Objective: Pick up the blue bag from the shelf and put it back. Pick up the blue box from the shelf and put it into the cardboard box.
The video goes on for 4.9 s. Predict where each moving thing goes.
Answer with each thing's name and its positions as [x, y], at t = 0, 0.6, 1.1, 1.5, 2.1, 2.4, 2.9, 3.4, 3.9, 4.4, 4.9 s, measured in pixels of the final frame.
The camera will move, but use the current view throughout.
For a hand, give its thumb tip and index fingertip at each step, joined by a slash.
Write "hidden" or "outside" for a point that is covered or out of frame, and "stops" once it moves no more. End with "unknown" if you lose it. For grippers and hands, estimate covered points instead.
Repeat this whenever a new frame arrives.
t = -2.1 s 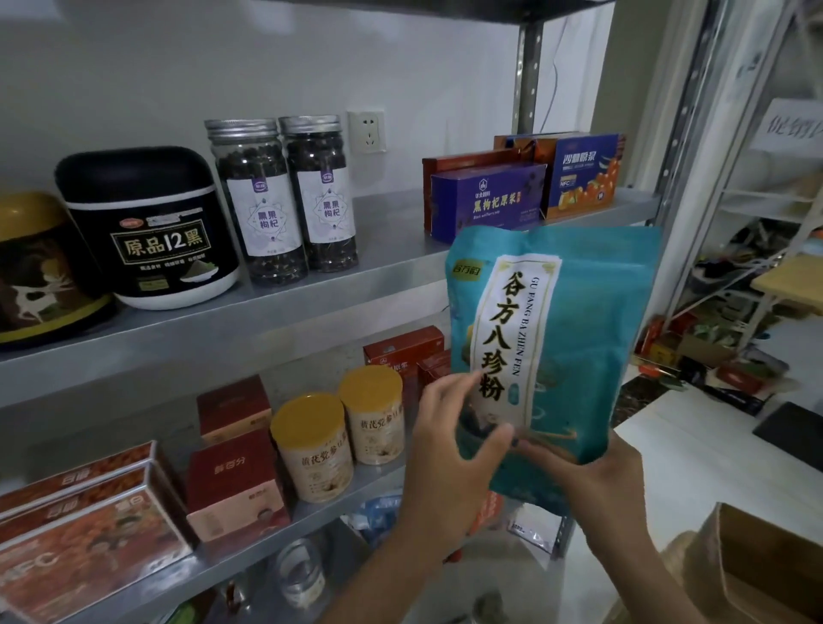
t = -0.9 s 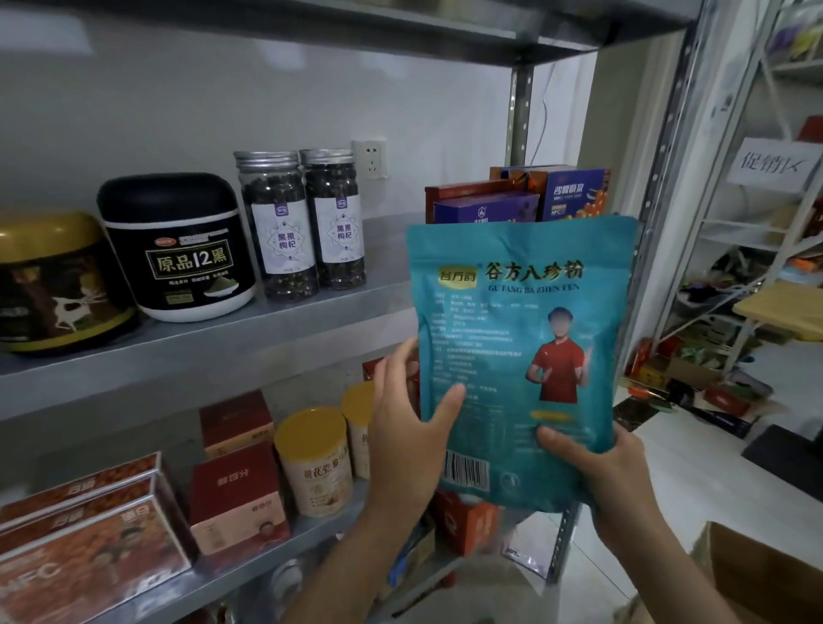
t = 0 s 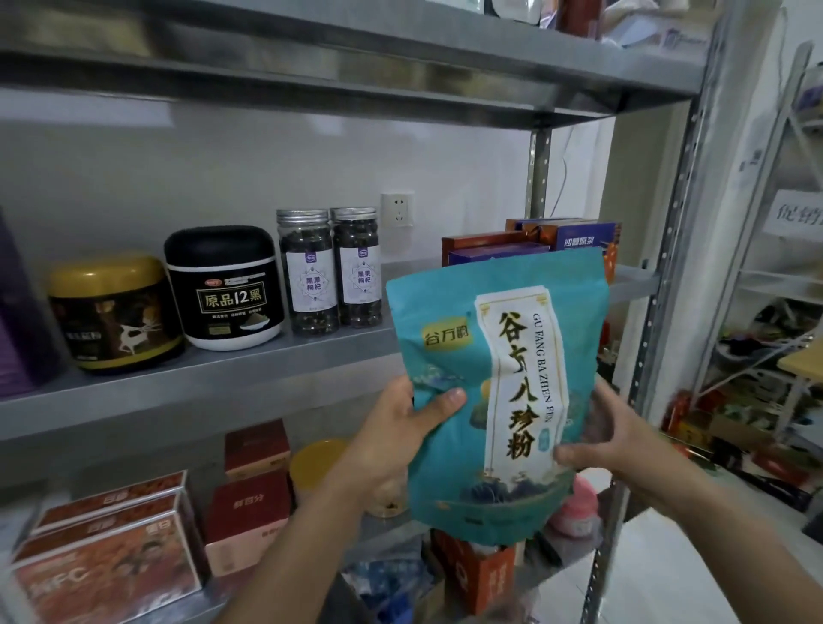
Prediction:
teal powder bag: [502, 392] [552, 226] [599, 87] [493, 131] [390, 159] [367, 198] [372, 215] stops
purple-blue goji box: [499, 253] [499, 253] [499, 253] [499, 253] [499, 253] [499, 253] [499, 253] [499, 253] [484, 280] [500, 280] [554, 326]
left hand: [469, 388]/[475, 374] [488, 327]/[463, 269] [431, 205]/[402, 137] [377, 237]/[353, 180] [377, 252]/[343, 209] [379, 254]/[344, 211] [377, 253]/[344, 207] [376, 256]/[338, 213] [385, 255]/[354, 187] [453, 290]/[431, 273] [481, 331]/[487, 343]
right hand: [551, 461]/[540, 369] [566, 323]/[559, 271] [547, 178]/[583, 120] [482, 184]/[502, 140] [413, 198]/[418, 171] [396, 228]/[397, 210] [408, 233]/[416, 220] [521, 267]/[496, 245] [494, 281]/[493, 245] [505, 286]/[505, 240] [586, 316]/[564, 294]

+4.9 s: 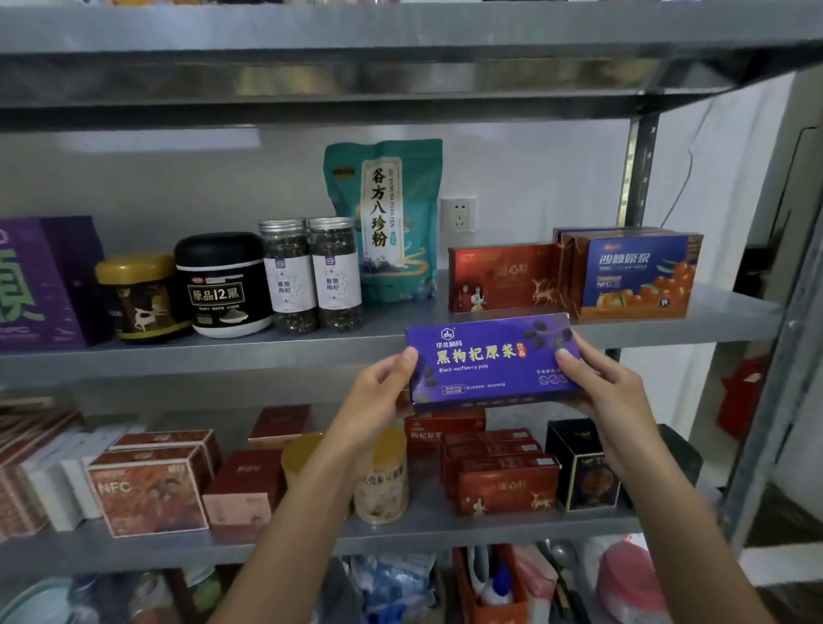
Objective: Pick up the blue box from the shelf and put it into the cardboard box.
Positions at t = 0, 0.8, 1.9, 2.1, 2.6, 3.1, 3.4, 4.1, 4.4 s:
purple-blue goji box: [492, 360] [488, 444] [458, 423] [460, 421] [476, 415] [479, 429] [502, 459] outside outside
left hand: [418, 352]/[436, 367] [426, 460]/[404, 396] [414, 455]/[372, 369] [399, 433]/[384, 382] [408, 433]/[402, 383] [405, 438]/[394, 388] [425, 447]/[424, 414] outside/[689, 572] outside
right hand: [559, 354]/[560, 322] [544, 436]/[525, 437] [505, 442]/[512, 406] [476, 470]/[517, 398] [505, 444]/[534, 395] [512, 450]/[528, 419] [542, 500]/[552, 453] outside outside

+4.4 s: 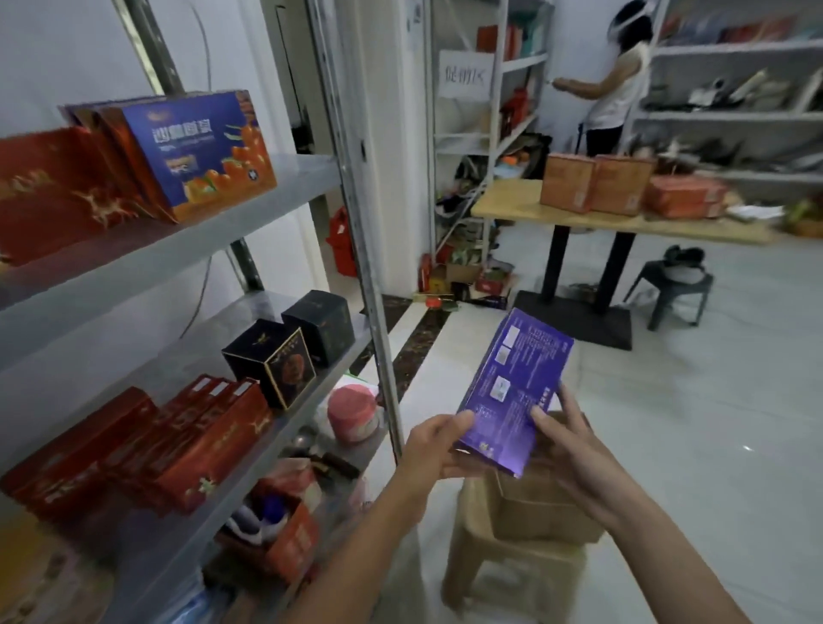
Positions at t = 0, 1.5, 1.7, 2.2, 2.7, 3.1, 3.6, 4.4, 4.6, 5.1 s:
purple-blue goji box: [516, 390] [575, 433] [574, 430] [574, 392] [562, 392] [575, 414] [557, 427] [562, 462] [564, 457] [563, 452]
left hand: [479, 417]/[478, 426] [540, 433]/[526, 399] [550, 416]/[543, 389] [558, 386]/[552, 365] [506, 360]/[515, 378] [528, 380]/[525, 391] [540, 412]/[533, 398] [506, 426]/[489, 401] stops
right hand: [525, 411]/[536, 373] [568, 445]/[591, 429] [579, 446]/[586, 424] [589, 405]/[582, 382] [601, 381]/[583, 379] [597, 395]/[599, 403] [560, 422]/[563, 410] [548, 490]/[530, 463] [558, 491]/[551, 472] [532, 452]/[536, 435]

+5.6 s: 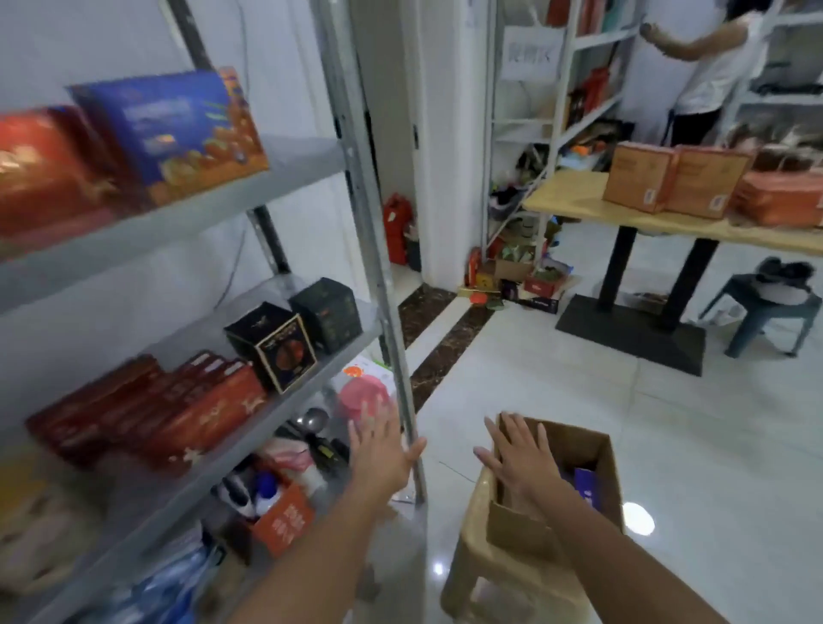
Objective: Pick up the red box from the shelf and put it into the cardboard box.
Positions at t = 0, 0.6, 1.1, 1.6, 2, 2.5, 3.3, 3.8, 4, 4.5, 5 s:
flat red box with deer picture: [45, 174] [45, 174] [45, 174] [45, 174] outside outside outside outside outside outside outside
left hand: [423, 430]/[391, 392] outside outside outside outside outside outside outside outside outside outside
right hand: [479, 448]/[486, 415] [110, 299]/[118, 223] outside [21, 182]/outside outside [1, 214]/outside outside/[25, 258] outside outside outside [58, 230]/[36, 165]

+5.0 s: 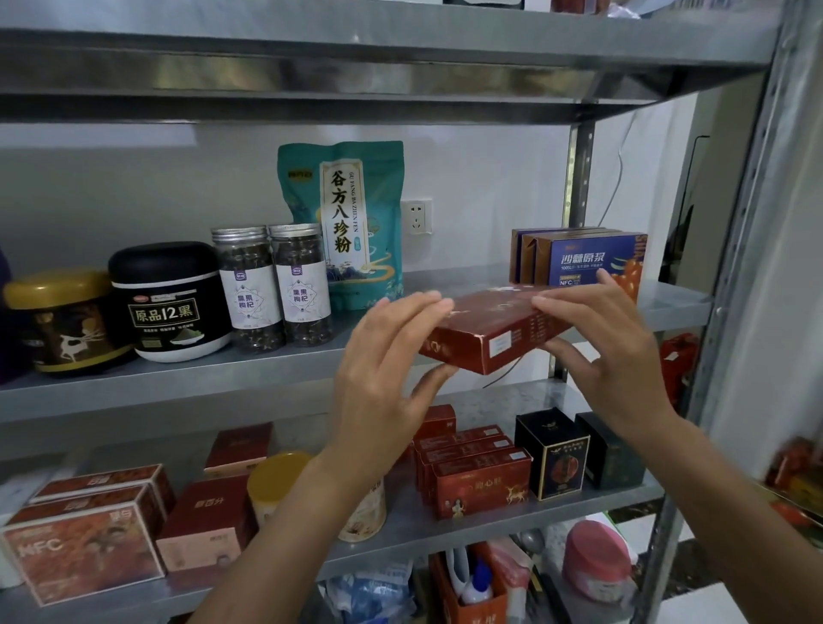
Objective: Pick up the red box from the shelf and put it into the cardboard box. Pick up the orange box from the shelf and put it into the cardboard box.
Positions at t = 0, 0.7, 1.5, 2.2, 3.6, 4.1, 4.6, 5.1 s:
flat red box with deer picture: [489, 327] [518, 334] [584, 419] outside outside outside hidden hidden
left hand: [453, 354]/[440, 299] [472, 356]/[449, 293] [554, 386]/[545, 370] [715, 621]/outside outside outside [710, 622]/[668, 538] [537, 350]/[503, 301]
right hand: [529, 337]/[540, 298] [548, 348]/[556, 347] [612, 438]/[600, 379] outside outside outside outside [630, 357]/[662, 312]

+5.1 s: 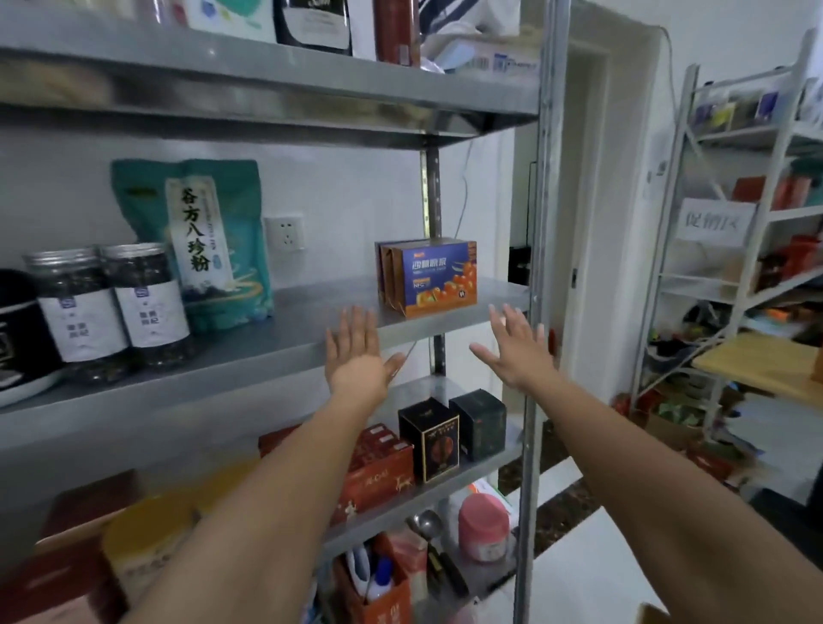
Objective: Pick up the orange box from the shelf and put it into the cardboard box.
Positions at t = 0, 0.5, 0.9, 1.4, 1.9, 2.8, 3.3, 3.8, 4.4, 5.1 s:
orange and blue juice box: [436, 278] [436, 278] [444, 277] [452, 272] [426, 306] [408, 306] [434, 320] [445, 333] [452, 347] [461, 358]
left hand: [399, 346]/[367, 306] [386, 349]/[356, 313] [390, 342]/[356, 303] [442, 266]/[402, 261] [367, 282]/[387, 312] [417, 295]/[406, 278] [407, 296]/[427, 307] [421, 310]/[391, 283] [435, 326]/[391, 290] [424, 342]/[387, 291]
right hand: [473, 342]/[492, 304] [455, 288]/[453, 234] [453, 288]/[464, 244] [452, 289]/[467, 247] [459, 290]/[440, 285] [383, 352]/[414, 269] [466, 307]/[438, 321] [473, 325]/[452, 331] [476, 336]/[466, 346] [483, 345]/[472, 338]

